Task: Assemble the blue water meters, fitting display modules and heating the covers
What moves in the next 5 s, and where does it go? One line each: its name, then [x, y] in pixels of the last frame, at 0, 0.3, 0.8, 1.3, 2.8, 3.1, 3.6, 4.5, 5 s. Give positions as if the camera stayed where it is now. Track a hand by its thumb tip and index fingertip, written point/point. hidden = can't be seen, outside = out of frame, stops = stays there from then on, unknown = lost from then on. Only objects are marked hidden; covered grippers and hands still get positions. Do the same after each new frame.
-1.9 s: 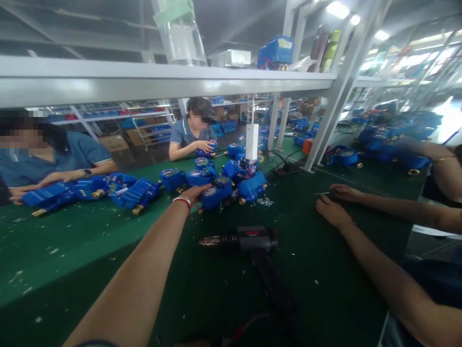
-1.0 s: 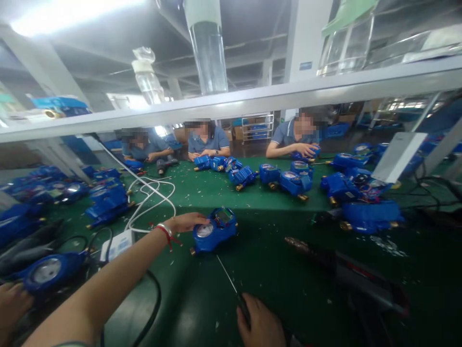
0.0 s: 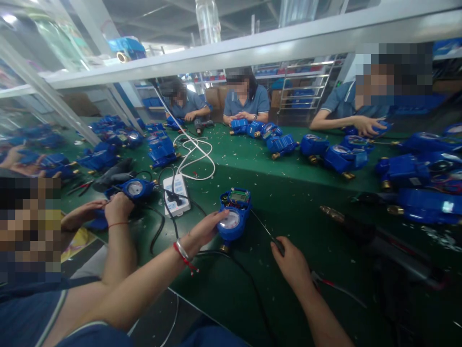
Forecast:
blue water meter: [232, 220] [243, 236] [259, 260] [250, 268] [250, 276] stops
blue display module: [238, 198] [251, 211] [267, 228] [265, 231] [270, 238] [268, 243] [276, 241] [278, 234] [274, 233]
black-handled screwdriver: [271, 236] [280, 229] [273, 209] stops
left hand: [229, 212]/[235, 215] [239, 229]/[244, 230] [253, 253]/[257, 248] [253, 254]/[259, 248] [259, 240]/[264, 223] [259, 259]/[270, 242] [246, 235]/[258, 233] [251, 244]/[260, 243] [264, 248]/[270, 248]
right hand: [275, 244]/[275, 242] [281, 242]/[286, 231] [288, 241]/[287, 224] [268, 246]/[274, 218] [276, 250]/[278, 228] [268, 255]/[274, 231] [283, 253]/[292, 244] [287, 240]/[289, 237] [283, 240]/[285, 237]

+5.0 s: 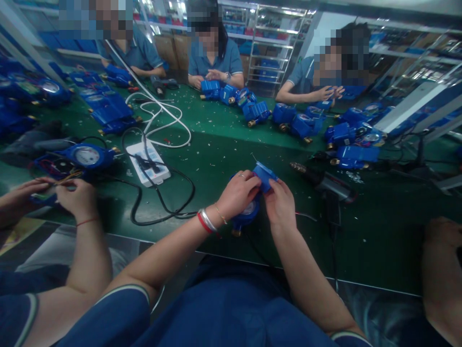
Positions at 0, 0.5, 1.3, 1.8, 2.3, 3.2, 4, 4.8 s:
blue water meter: [248, 211] [248, 211] [246, 201] [238, 196] [237, 193] [254, 187] stops
blue display module: [264, 176] [268, 178] [253, 172] [234, 166] [228, 161] [237, 168] stops
gray and black heat gun: [332, 189] [332, 189] [332, 189] [332, 189] [332, 189] [332, 189] [352, 189] [349, 212]
left hand: [256, 189]/[261, 188] [254, 188]/[261, 185] [258, 175]/[259, 166] [246, 161]/[234, 164] [239, 161]/[234, 154] [234, 166]/[233, 161] stops
right hand: [272, 180]/[272, 178] [274, 183]/[275, 180] [265, 169]/[260, 164] [299, 182]/[292, 178] [243, 198]/[255, 181] [295, 185]/[298, 179] [335, 209]/[335, 207] [319, 228]/[310, 214]

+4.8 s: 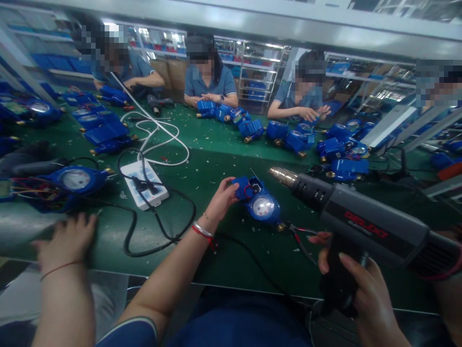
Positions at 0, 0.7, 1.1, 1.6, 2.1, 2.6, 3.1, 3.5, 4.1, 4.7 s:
gray and black heat gun: [365, 231] [327, 238] [313, 232] [316, 229] [319, 234] [319, 234] [317, 233] [311, 231] [303, 228] [316, 233]
right hand: [339, 251]/[325, 236] [312, 261]/[300, 252] [316, 260]/[302, 250] [319, 261]/[304, 254] [312, 261]/[301, 247] [309, 260]/[299, 250] [307, 260]/[296, 251] [310, 259]/[297, 250] [314, 264]/[305, 247] [311, 261]/[300, 251]

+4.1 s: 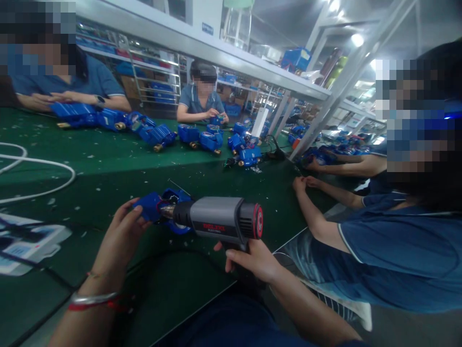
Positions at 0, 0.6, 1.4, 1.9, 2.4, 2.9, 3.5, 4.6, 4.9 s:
gray and black heat gun: [219, 223] [232, 221] [232, 218] [233, 220] [233, 220] [234, 220] [257, 196] [251, 187] [251, 187]
left hand: [144, 207]/[141, 198] [139, 210]/[138, 201] [137, 210]/[138, 201] stops
right hand: [225, 254]/[220, 241] [224, 252]/[219, 246] [221, 253]/[218, 245] [223, 255]/[219, 247] [223, 255]/[218, 246] [224, 256]/[220, 246] [244, 222]/[238, 214] [253, 192]/[254, 197] [252, 194]/[255, 198]

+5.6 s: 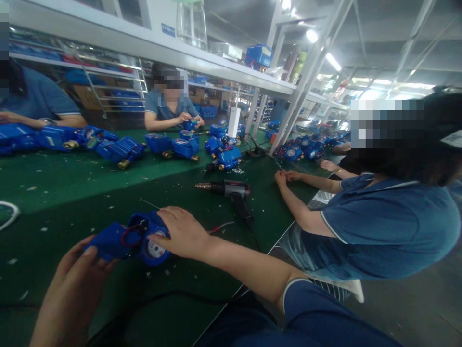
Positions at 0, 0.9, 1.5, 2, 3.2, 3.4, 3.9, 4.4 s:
blue water meter: [152, 242] [145, 258] stops
right hand: [145, 239]/[154, 215] [121, 249]/[124, 233] [129, 243]/[117, 235] [128, 253]/[136, 252] [131, 253]/[145, 253] [133, 252]/[144, 255] stops

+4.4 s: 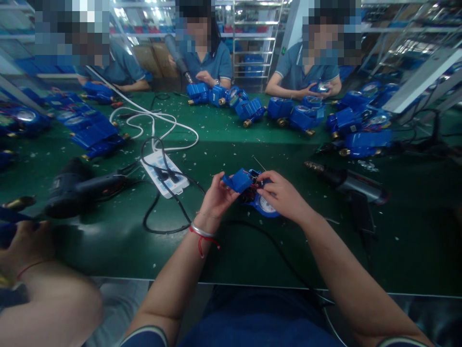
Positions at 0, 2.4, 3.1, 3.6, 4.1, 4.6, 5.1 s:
blue display module: [239, 181] [250, 199] [252, 192] [254, 191] [248, 192] [248, 194] [252, 174]
left hand: [224, 174]/[233, 177] [266, 213]/[248, 181] [261, 200]/[255, 182] [263, 202]/[258, 183] [262, 204]/[252, 180] [266, 201]/[261, 192] [260, 163]/[254, 176]

